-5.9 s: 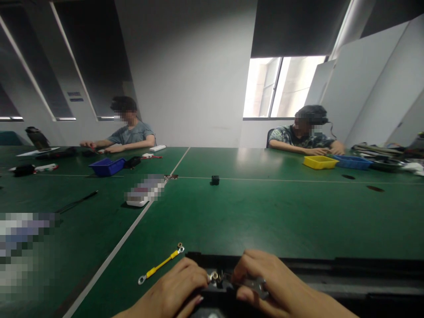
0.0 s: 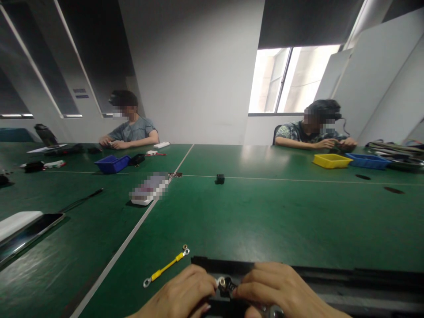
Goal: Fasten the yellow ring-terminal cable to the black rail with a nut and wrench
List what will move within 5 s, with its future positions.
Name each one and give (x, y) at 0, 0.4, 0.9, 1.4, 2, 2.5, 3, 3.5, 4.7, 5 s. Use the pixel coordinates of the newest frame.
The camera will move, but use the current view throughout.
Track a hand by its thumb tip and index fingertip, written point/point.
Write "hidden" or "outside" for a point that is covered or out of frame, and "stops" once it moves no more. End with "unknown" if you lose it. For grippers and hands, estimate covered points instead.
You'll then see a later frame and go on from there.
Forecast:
small silver wrench: (261, 307) (256, 299) (251, 281) (250, 275) (249, 278) (249, 279) (249, 279) (249, 279) (251, 284) (252, 283)
right hand: (249, 316)/(236, 302) (250, 309)/(235, 290) (251, 290)/(242, 281) (250, 277)/(246, 283) (251, 283)/(245, 284) (250, 283)/(244, 285) (250, 284)/(243, 285) (249, 285)/(243, 286) (248, 296)/(245, 296) (247, 290)/(242, 291)

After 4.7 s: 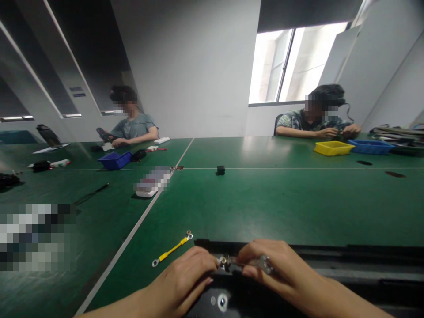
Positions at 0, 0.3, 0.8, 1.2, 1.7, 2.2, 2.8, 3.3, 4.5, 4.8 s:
left hand: (209, 279)/(223, 278) (209, 279)/(223, 278) (210, 281)/(225, 277) (210, 279)/(224, 276) (211, 274)/(218, 275) (205, 273)/(210, 270) (203, 273)/(205, 277) (205, 272)/(210, 275) (205, 274)/(212, 277) (205, 274)/(214, 277)

